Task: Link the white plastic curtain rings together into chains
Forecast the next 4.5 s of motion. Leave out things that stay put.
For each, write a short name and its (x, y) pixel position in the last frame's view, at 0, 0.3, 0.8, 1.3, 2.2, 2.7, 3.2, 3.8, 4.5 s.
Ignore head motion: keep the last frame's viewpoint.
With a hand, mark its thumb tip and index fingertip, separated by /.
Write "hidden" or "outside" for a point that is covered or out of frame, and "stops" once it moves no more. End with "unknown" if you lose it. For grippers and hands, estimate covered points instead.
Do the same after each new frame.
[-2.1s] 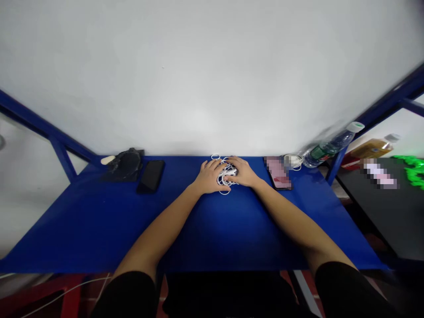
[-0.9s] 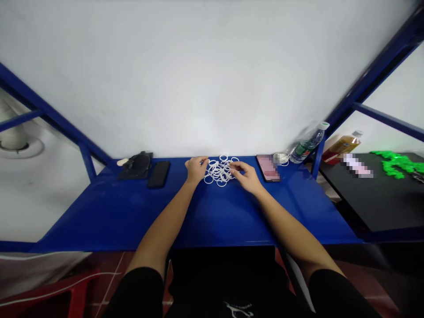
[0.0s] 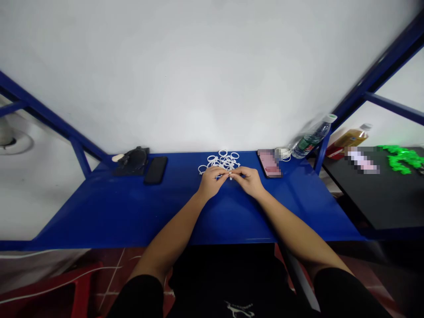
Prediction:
white plastic curtain ring: (230, 177) (229, 177) (223, 189) (217, 190) stops
white plastic curtain ring: hidden hidden hidden hidden (225, 175) (230, 180) (226, 188) (218, 190) (218, 190)
left hand: (228, 173)/(229, 174) (228, 174)/(229, 177) (201, 170)/(205, 168) (205, 169)/(204, 171) (227, 174)/(226, 174) (227, 176)/(227, 177) (210, 170)/(209, 168) (212, 165)/(211, 163) (228, 174)/(228, 175)
right hand: (230, 174)/(229, 175) (229, 175)/(229, 176) (225, 191)/(223, 192) (225, 184)/(221, 180) (230, 175)/(226, 175) (232, 177)/(230, 178) (225, 189)/(222, 187) (225, 184)/(221, 181) (230, 175)/(225, 174)

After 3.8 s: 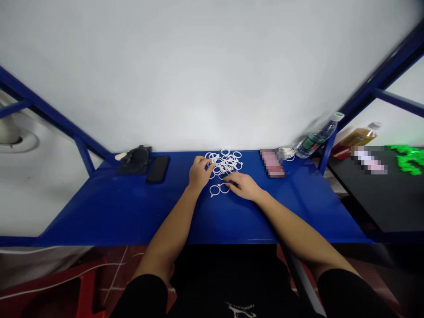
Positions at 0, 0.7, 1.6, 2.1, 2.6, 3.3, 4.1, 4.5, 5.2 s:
white plastic curtain ring: hidden (230, 175) (227, 186) (225, 193) stops
white plastic curtain ring: hidden hidden hidden hidden (227, 178) (237, 181) (236, 189) stops
left hand: (214, 164)/(213, 162) (230, 173)/(231, 174) (210, 171)/(210, 169) (212, 164)/(213, 164) (229, 174)/(232, 174) (216, 165)/(217, 164) (222, 170)/(222, 170) (229, 175)/(230, 174) (230, 175)/(231, 168)
right hand: (227, 183)/(223, 181) (233, 175)/(227, 174) (227, 185)/(223, 181) (229, 178)/(225, 174) (231, 174)/(229, 174) (237, 178)/(238, 180) (235, 176)/(232, 174) (237, 168)/(234, 165) (241, 168)/(241, 171)

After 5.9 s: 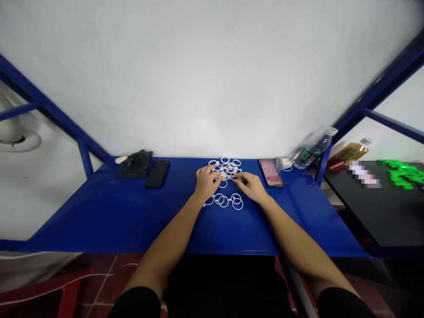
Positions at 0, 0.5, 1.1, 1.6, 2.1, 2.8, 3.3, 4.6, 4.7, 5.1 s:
white plastic curtain ring: hidden (231, 184) (231, 189) (244, 195) (245, 199) stops
left hand: (221, 177)/(221, 177) (230, 187)/(232, 186) (230, 184)/(231, 186) (228, 184)/(227, 182) (222, 181)/(221, 178) (220, 174)/(220, 176) (230, 183)/(231, 183) (218, 175)/(218, 171) (219, 175)/(219, 172) (229, 182)/(231, 182)
right hand: (235, 180)/(233, 178) (233, 184)/(232, 183) (233, 186)/(234, 189) (240, 189)/(243, 192) (237, 183)/(236, 182) (238, 179)/(236, 174) (233, 182)/(230, 178) (239, 172)/(237, 169) (237, 175)/(235, 171) (231, 185)/(230, 182)

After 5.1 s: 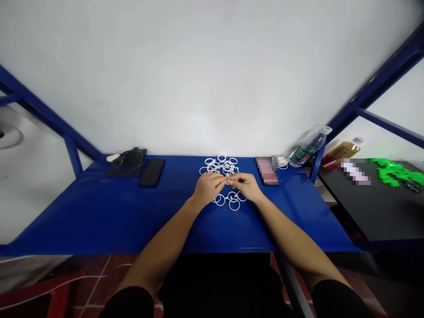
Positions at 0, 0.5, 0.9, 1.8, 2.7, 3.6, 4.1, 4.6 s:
white plastic curtain ring: (229, 180) (232, 175) (231, 175) (228, 181) (226, 182) (232, 190) stops
white plastic curtain ring: hidden hidden hidden hidden hidden hidden (231, 176) (224, 181)
left hand: (226, 179)/(228, 180) (213, 173)/(213, 170) (209, 174)/(210, 173) (228, 182)/(226, 181) (225, 180)/(229, 180) (215, 174)/(214, 174) (218, 182)/(217, 178) (216, 177)/(213, 175)
right hand: (228, 182)/(227, 180) (240, 176)/(238, 176) (233, 181)/(232, 181) (231, 183)/(226, 183) (226, 181)/(230, 182) (240, 171)/(237, 170) (237, 172)/(235, 171) (230, 179)/(228, 180)

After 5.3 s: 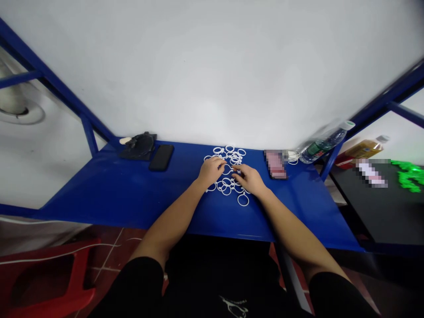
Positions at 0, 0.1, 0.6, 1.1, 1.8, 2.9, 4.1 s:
left hand: (223, 164)/(227, 164) (224, 164)/(229, 164) (233, 169)/(234, 169) (219, 162)/(220, 160) (212, 162)/(213, 157) (228, 165)/(229, 166) (235, 172)/(235, 170)
right hand: (234, 174)/(230, 168) (234, 172)/(231, 168) (235, 171)/(232, 171) (233, 174)/(232, 175) (242, 170)/(241, 173) (242, 166)/(241, 164) (238, 166)/(236, 166)

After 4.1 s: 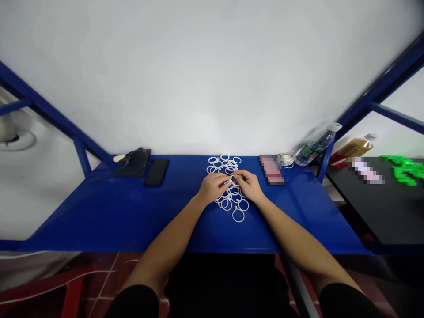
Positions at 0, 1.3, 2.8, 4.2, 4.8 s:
right hand: (234, 175)/(232, 175) (236, 173)/(235, 166) (239, 178)/(234, 175) (231, 182)/(230, 184) (237, 178)/(234, 177)

